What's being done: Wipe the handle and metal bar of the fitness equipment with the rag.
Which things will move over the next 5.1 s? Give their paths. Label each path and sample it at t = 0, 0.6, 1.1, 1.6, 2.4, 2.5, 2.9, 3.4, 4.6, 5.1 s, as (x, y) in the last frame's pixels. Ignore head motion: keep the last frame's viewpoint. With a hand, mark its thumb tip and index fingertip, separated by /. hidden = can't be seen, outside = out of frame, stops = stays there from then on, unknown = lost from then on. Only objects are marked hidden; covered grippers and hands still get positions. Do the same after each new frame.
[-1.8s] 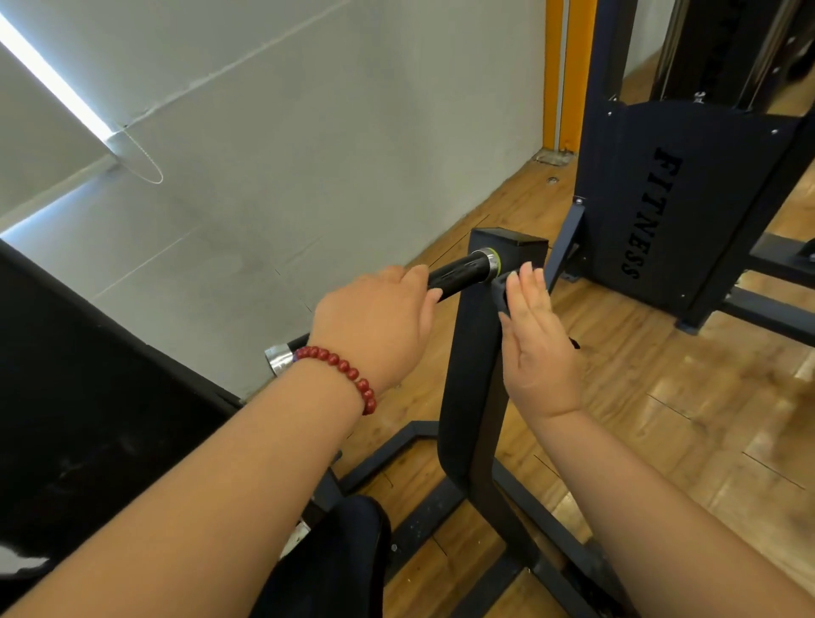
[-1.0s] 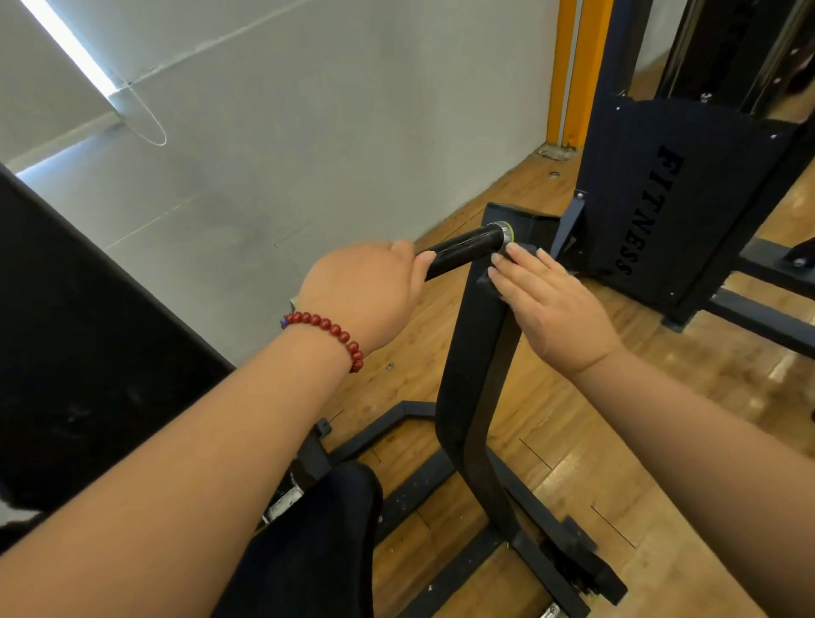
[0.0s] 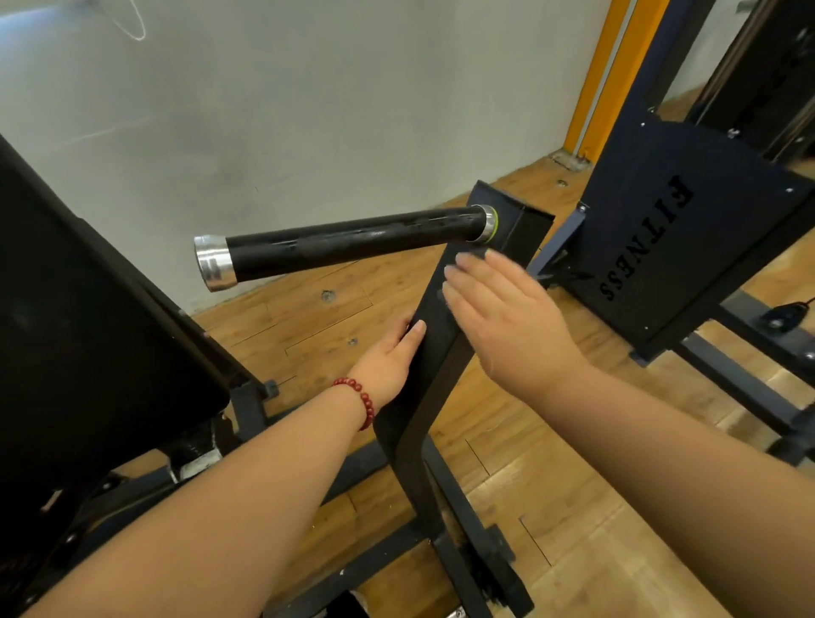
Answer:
dark gray and purple rag: (469, 270) (449, 281) (480, 299) (423, 296) (435, 344) (437, 349) (388, 375) (396, 362) (435, 398) (417, 422)
left hand: (421, 316)/(422, 305) (418, 322)/(433, 330) (412, 337)/(435, 347) (404, 346)/(430, 359) (385, 372)/(417, 363) (385, 373)/(415, 365) (386, 365)/(410, 366) (383, 384)/(411, 374) (382, 394)/(399, 395) (379, 392)/(395, 395)
right hand: (469, 310)/(456, 286) (457, 296)/(454, 266) (425, 332)/(423, 307) (411, 301)/(424, 277) (390, 370)/(395, 342) (392, 371)/(397, 342) (384, 385)/(393, 357) (393, 370)/(401, 346) (380, 403)/(393, 377) (370, 431)/(378, 395)

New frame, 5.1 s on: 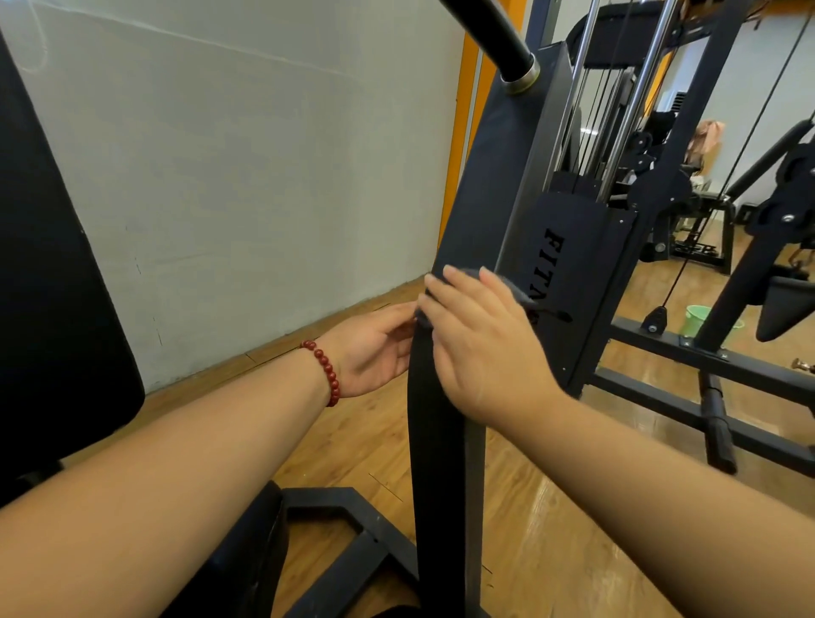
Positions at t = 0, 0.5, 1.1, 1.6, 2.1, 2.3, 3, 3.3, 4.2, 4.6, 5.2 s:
dark gray and purple rag: (503, 288) (495, 266) (538, 182) (546, 169) (548, 132) (562, 82) (556, 152) (562, 113) (525, 186) (503, 184) (475, 268)
left hand: (423, 305)/(444, 305) (443, 279)/(452, 298) (501, 212)/(496, 157) (509, 171)/(511, 127) (536, 138)/(538, 102) (534, 137)/(540, 92) (530, 136)/(541, 97) (523, 138)/(535, 108) (488, 213)/(492, 173) (472, 213)/(461, 179) (432, 267)/(455, 274)
right hand: (437, 329)/(428, 299) (500, 275)/(525, 227) (538, 193)/(561, 154) (549, 172)/(558, 138) (552, 143)/(570, 100) (567, 88)/(580, 54) (558, 155)/(577, 122) (563, 118)/(589, 81) (524, 193)/(548, 145) (508, 186)/(517, 130) (464, 285)/(448, 271)

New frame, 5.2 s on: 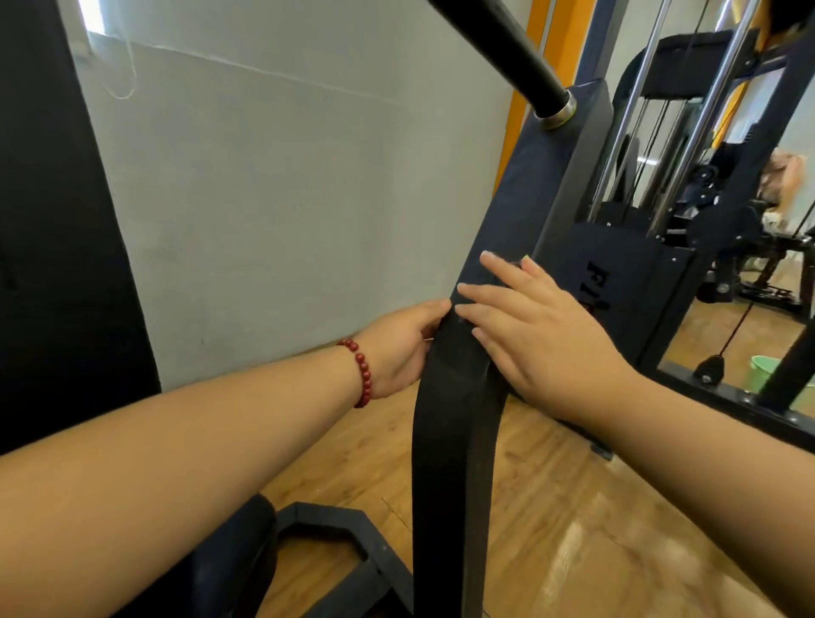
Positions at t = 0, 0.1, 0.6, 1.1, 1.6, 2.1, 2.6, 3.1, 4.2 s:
dark gray and purple rag: (490, 306) (478, 314) (483, 308) (488, 301) (534, 322) (550, 318) (527, 328) (534, 316) (498, 372)
left hand: (449, 300)/(473, 308) (449, 302)/(473, 309) (448, 305)/(471, 309) (464, 277)/(465, 271) (534, 290)/(506, 244) (546, 299)/(527, 245) (502, 293)/(485, 273) (543, 280)/(508, 240) (485, 339)/(478, 298)
right hand: (476, 323)/(464, 306) (483, 320)/(470, 302) (477, 289)/(473, 275) (485, 294)/(485, 219) (561, 218)/(516, 200) (570, 236)/(516, 231) (559, 248)/(519, 237) (548, 258)/(517, 238) (522, 317)/(506, 263)

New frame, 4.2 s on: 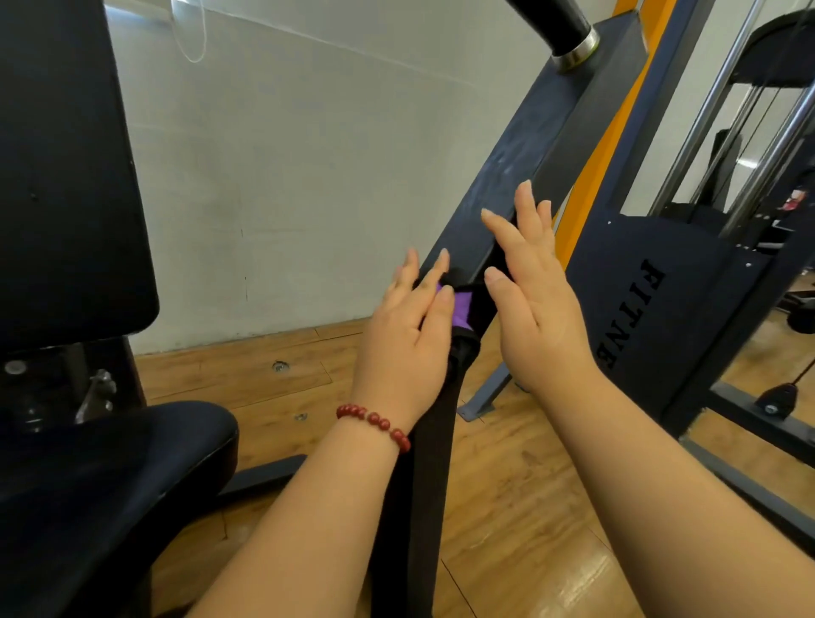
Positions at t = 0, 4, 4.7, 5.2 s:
dark gray and purple rag: (460, 321) (408, 544) (394, 589) (393, 597)
left hand: (449, 283)/(448, 240) (387, 498)/(370, 464) (375, 555)/(366, 518) (372, 562)/(368, 529)
right hand: (493, 265)/(485, 206) (419, 519)/(411, 500) (413, 567)/(416, 526) (412, 569)/(416, 531)

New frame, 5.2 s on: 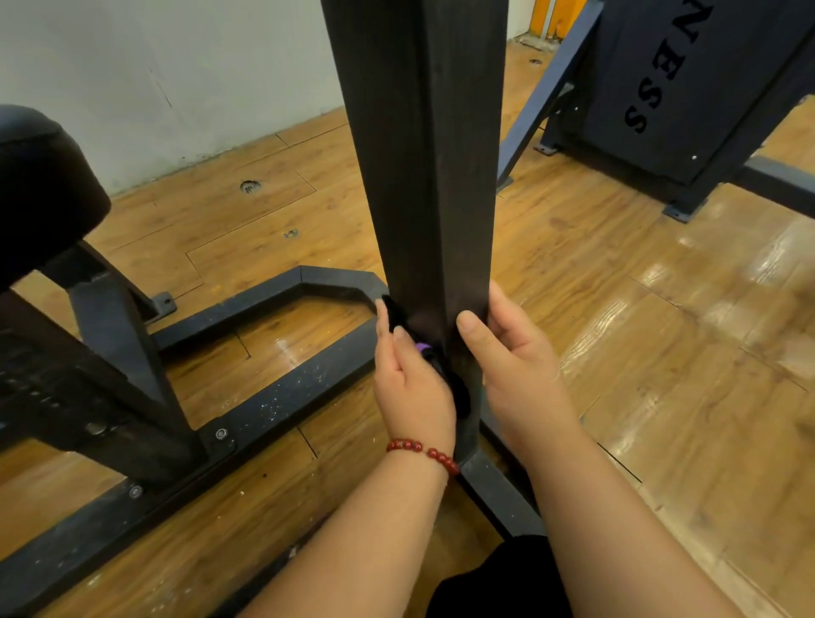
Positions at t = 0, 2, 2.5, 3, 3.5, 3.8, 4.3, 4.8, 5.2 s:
dark gray and purple rag: (430, 357) (502, 177) (452, 137) (460, 78) outside outside (466, 92) (485, 204) (479, 293)
left hand: (394, 324)/(381, 295) (386, 56)/(304, 18) outside outside unknown
right hand: (451, 315)/(448, 272) (521, 140)/(555, 96) (513, 71)/(524, 9) (493, 23)/outside outside outside (490, 68)/outside (498, 202)/(530, 122) (492, 286)/(488, 239)

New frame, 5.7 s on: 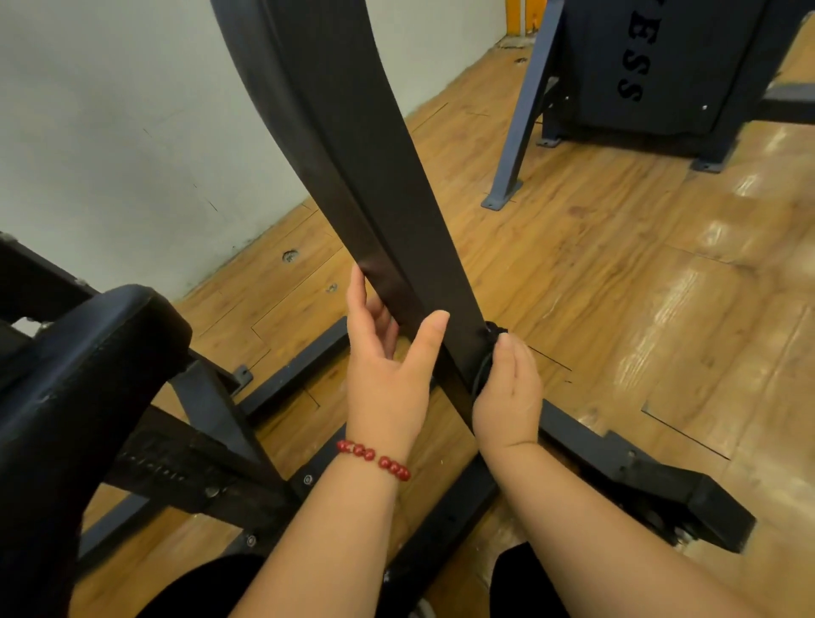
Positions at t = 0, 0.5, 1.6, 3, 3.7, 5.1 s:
dark gray and purple rag: (488, 354) (492, 362) (528, 352) hidden hidden outside
left hand: (454, 319)/(364, 255) (468, 322)/(376, 266) (489, 336)/(426, 242) unknown
right hand: (501, 337)/(473, 335) (507, 342)/(487, 331) (522, 358)/(515, 325) unknown

